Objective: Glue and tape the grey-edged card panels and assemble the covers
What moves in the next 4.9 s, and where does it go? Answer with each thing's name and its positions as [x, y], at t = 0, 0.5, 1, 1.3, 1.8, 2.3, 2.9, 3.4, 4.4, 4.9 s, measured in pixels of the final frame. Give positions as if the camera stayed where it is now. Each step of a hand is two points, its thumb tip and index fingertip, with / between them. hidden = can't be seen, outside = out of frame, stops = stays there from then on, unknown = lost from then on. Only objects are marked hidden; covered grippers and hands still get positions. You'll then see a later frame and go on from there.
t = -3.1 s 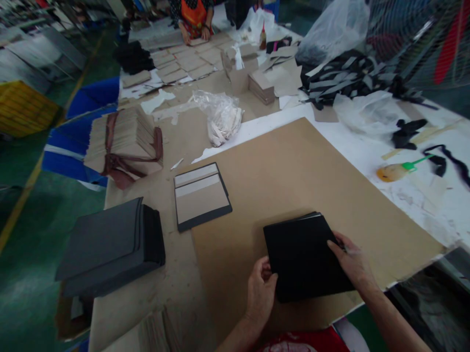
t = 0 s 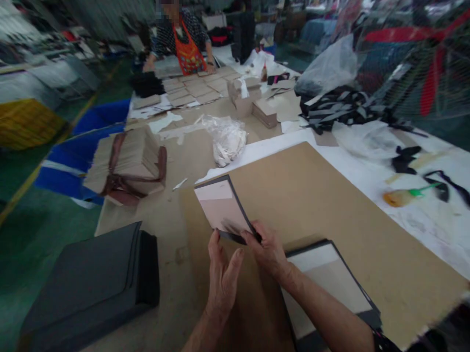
black cover panel with card and white strip: [224, 208] [249, 225] [280, 245] [254, 284] [286, 320] [372, 331] [337, 290] [332, 290] [346, 276] [392, 255]
stack of black cover panels: [332, 295] [332, 295] [332, 295] [332, 295] [332, 295] [332, 295] [332, 295] [331, 298] [347, 297] [385, 261]

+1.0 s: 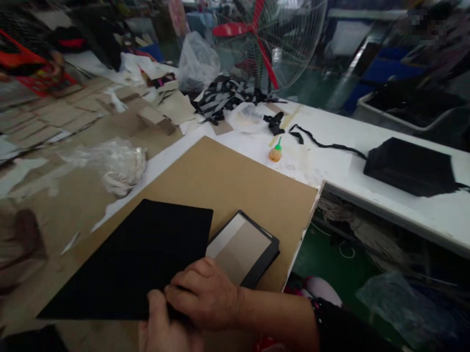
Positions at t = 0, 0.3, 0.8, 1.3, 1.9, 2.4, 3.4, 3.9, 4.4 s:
black cover panel with card and white strip: [140, 262] [109, 316] [161, 316] [251, 269] [241, 253] [240, 255] [230, 243] [252, 209] [378, 176]
stack of black cover panels: [245, 255] [245, 255] [245, 255] [245, 255] [245, 255] [243, 259] [237, 255] [255, 212] [373, 182]
left hand: [186, 303]/[174, 296] [160, 350]/[139, 342] outside/[158, 341] [230, 296]/[228, 290] [223, 285]/[214, 292] [224, 272]/[213, 274] [206, 272]/[199, 262] [287, 204]/[272, 196] [339, 175]/[321, 171]
right hand: [172, 304]/[165, 294] outside [217, 348]/[184, 342] [265, 242]/[262, 234] [254, 229]/[250, 222] [245, 229]/[250, 221] [254, 233]/[241, 217] [264, 232]/[255, 210] [399, 176]/[385, 174]

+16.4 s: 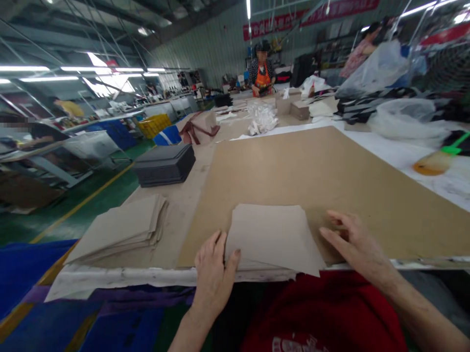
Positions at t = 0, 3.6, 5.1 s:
bunch of beige card sheets: [270, 240] [287, 240] [287, 240]
single beige card sheet: [270, 236] [263, 188] [254, 187]
glue bottle with green nozzle: [435, 163] [350, 150] [295, 135]
left hand: [234, 252]/[227, 235] [270, 201]/[267, 204] [262, 197]/[258, 199]
right hand: [322, 231]/[324, 217] [345, 163]/[350, 152] [297, 135]/[296, 125]

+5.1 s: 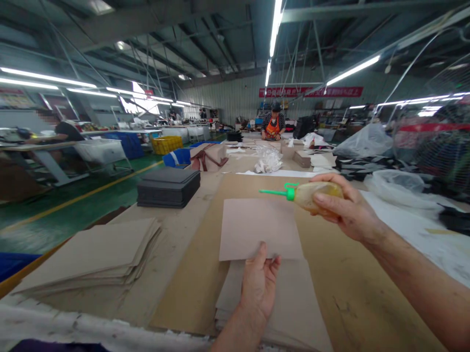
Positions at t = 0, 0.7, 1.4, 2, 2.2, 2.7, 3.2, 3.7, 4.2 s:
single beige card sheet: [260, 230] [264, 224] [264, 226] [265, 225] [265, 225] [269, 236] [270, 233] stops
glue bottle with green nozzle: [316, 197] [263, 247] [257, 250] [256, 247] [259, 241] [269, 215] [265, 239] [279, 199] [277, 203]
left hand: [268, 245]/[263, 246] [274, 249]/[273, 247] [275, 253]/[272, 248] [276, 250]/[276, 248] [274, 248]/[276, 247] [276, 247]/[274, 243] [276, 248]/[276, 248] stops
right hand: [315, 195]/[312, 182] [264, 251]/[255, 243] [259, 254]/[251, 252] [259, 249]/[254, 251] [260, 243]/[253, 244] [266, 216]/[262, 214] [263, 243]/[257, 243] [276, 199]/[273, 195] [277, 203]/[272, 199]

